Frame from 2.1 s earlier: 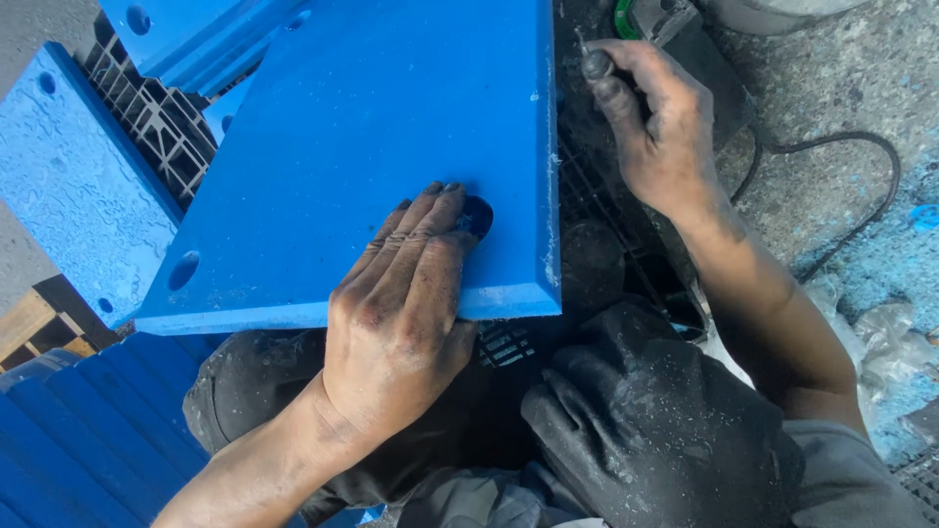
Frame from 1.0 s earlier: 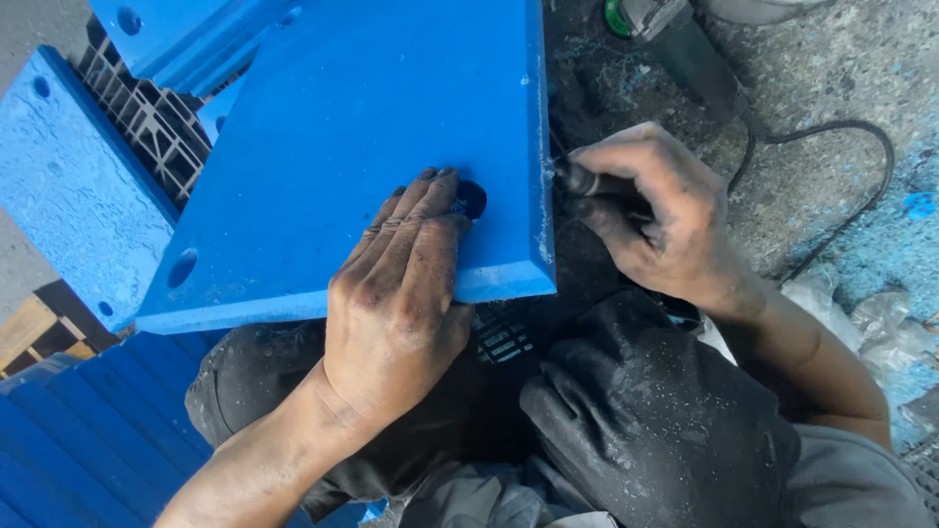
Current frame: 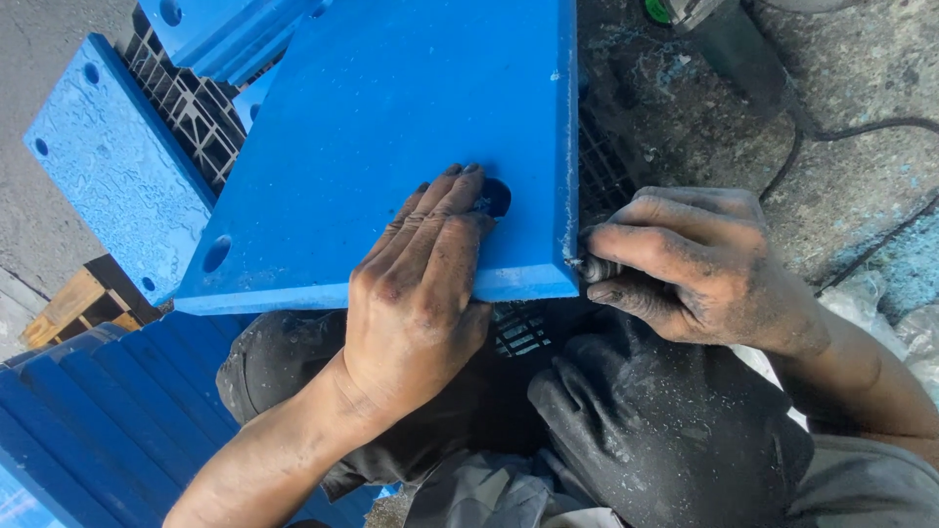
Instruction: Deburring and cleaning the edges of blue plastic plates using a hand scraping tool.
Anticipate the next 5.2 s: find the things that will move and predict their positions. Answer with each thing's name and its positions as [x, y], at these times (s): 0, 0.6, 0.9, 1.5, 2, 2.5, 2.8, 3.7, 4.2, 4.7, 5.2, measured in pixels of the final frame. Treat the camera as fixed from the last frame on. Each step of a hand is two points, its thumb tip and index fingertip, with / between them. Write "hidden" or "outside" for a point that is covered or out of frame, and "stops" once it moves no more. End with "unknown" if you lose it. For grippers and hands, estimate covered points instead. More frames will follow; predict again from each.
blue plastic plate with four corner holes: [415, 100] [421, 89] [425, 84] [434, 77] [432, 75] [438, 72] [436, 61] [465, 130] [476, 177] [475, 172] [542, 179]
gray hand deburring tool: [613, 268] [623, 174] [622, 90] [620, 189] [614, 166] [618, 35] [636, 81] [690, 8] [707, 31] [707, 33] [830, 210]
left hand: [471, 276]/[478, 214] [471, 275]/[484, 217] [473, 279]/[484, 233] [477, 276]/[483, 222] [481, 266]/[484, 222] [482, 282]/[485, 230] [488, 282]/[486, 226] [508, 359]/[512, 338] [500, 403]/[512, 388] [516, 354]/[497, 313] [527, 342]/[583, 319]
right hand: [592, 302]/[598, 247] [599, 193]/[599, 155] [605, 90]/[603, 65] [599, 200]/[599, 154] [599, 176]/[597, 133] [599, 29]/[596, 8] [622, 85]/[613, 67] outside outside [663, 44]/[667, 39] [790, 206]/[792, 218]

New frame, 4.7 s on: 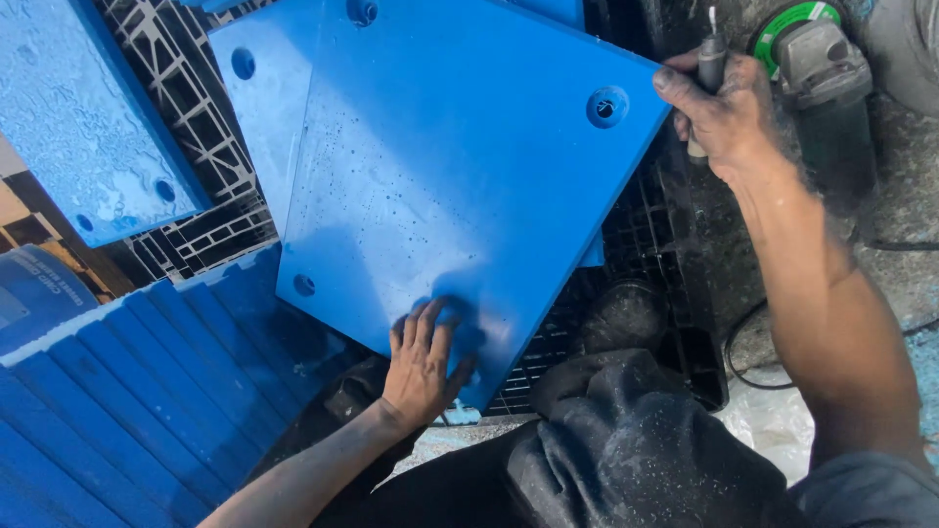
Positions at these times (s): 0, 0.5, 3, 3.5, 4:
blue plastic plate with four corner holes: [455, 176] [523, 195] [502, 100] [488, 113] [483, 119]
gray hand deburring tool: [709, 76] [801, 277] hidden [677, 303] [670, 274]
left hand: [469, 368]/[457, 323] [484, 356]/[542, 344] [565, 290]/[603, 264] [575, 300]/[601, 285] [575, 304]/[600, 285]
right hand: [664, 80]/[669, 75] [763, 266]/[764, 279] unknown

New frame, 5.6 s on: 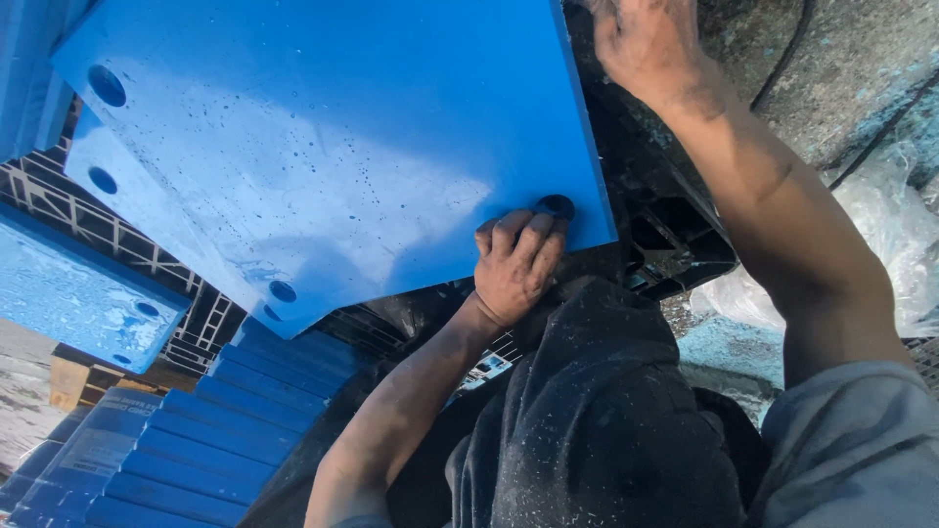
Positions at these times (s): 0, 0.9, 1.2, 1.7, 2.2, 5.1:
blue plastic plate with four corner holes: [337, 91] [355, 110] [403, 92] [423, 146] [419, 139] [372, 137]
gray hand deburring tool: hidden [628, 193] [664, 272] [780, 118] hidden hidden
left hand: [554, 246]/[565, 222] [557, 251]/[568, 221] [598, 241]/[594, 200] [645, 313]/[672, 296] [453, 192]/[384, 160] [337, 80]/[295, 57]

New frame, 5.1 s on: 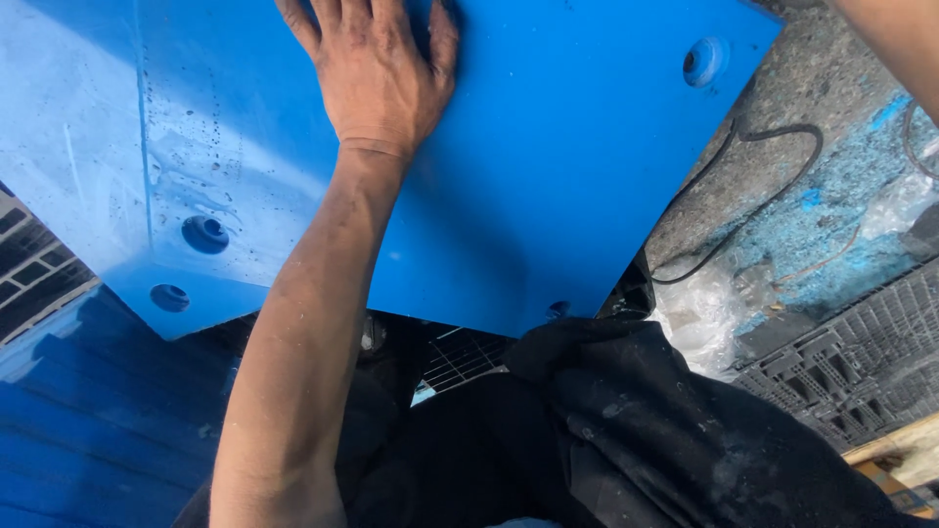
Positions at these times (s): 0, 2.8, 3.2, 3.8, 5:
blue plastic plate with four corner holes: [433, 95] [514, 144] [519, 149] [490, 157] [446, 234]
gray hand deburring tool: hidden [703, 227] [711, 224] [761, 77] [732, 268]

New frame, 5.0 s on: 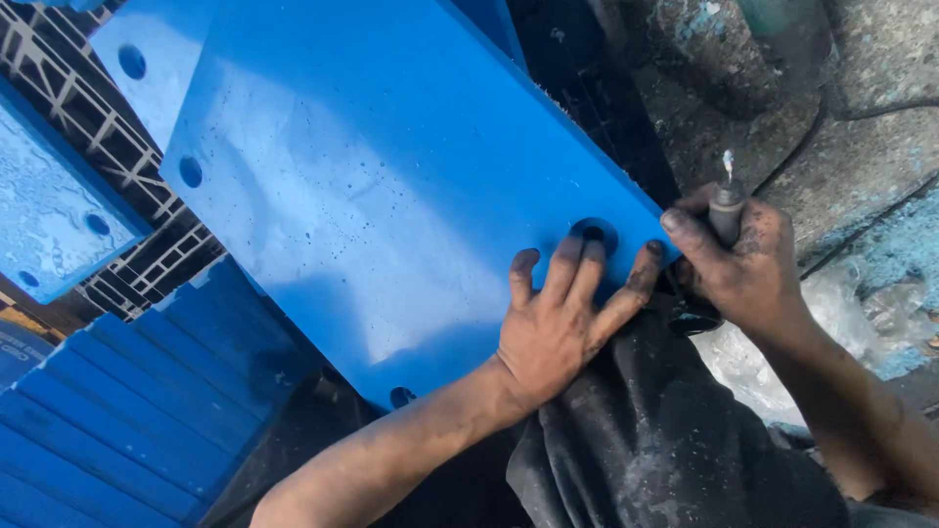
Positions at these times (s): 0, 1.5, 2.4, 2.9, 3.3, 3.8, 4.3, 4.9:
blue plastic plate with four corner holes: [389, 191] [345, 225] [349, 217] [347, 244] [330, 245] [358, 206] [463, 153] [473, 179]
gray hand deburring tool: [723, 220] [499, 55] [674, 254] [638, 187] [490, 72] [583, 213] [629, 282] [672, 274]
left hand: [613, 307]/[650, 265] [563, 350]/[600, 340] [563, 353]/[596, 337] [562, 347]/[605, 332] [562, 337]/[602, 319] [610, 277]/[665, 243] [538, 119]/[601, 77] [288, 184]/[274, 190]
right hand: [673, 216]/[675, 225] [490, 63]/[468, 43] [642, 253]/[649, 231] [587, 202]/[610, 183] [453, 94]/[473, 71] [672, 204]/[670, 186] [617, 253]/[617, 244] [660, 220]/[671, 215]

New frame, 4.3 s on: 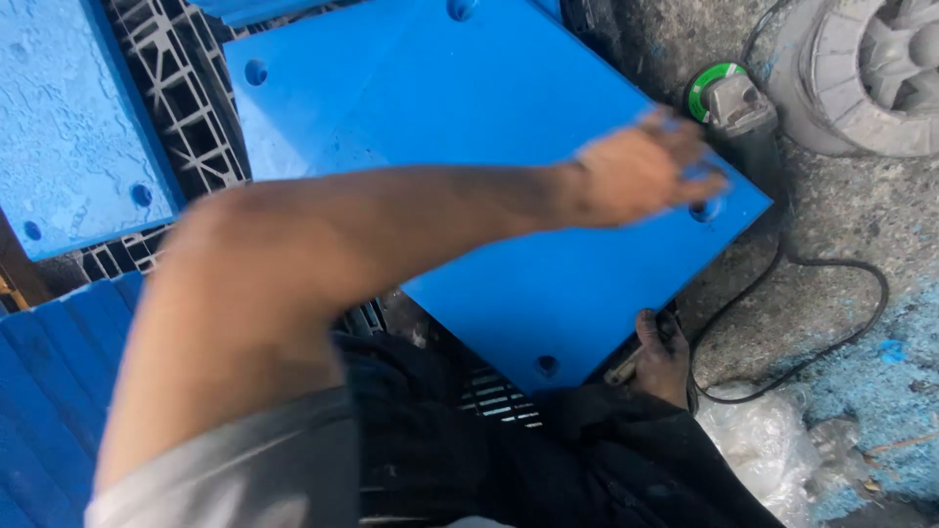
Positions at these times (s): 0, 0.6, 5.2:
blue plastic plate with four corner holes: [528, 191] [556, 212] [440, 237]
gray hand deburring tool: [646, 349] [703, 348] [671, 286]
left hand: [649, 179]/[717, 163] [379, 159]/[355, 160] unknown
right hand: [644, 320]/[640, 313] [709, 297]/[710, 298] [651, 273]/[656, 266]

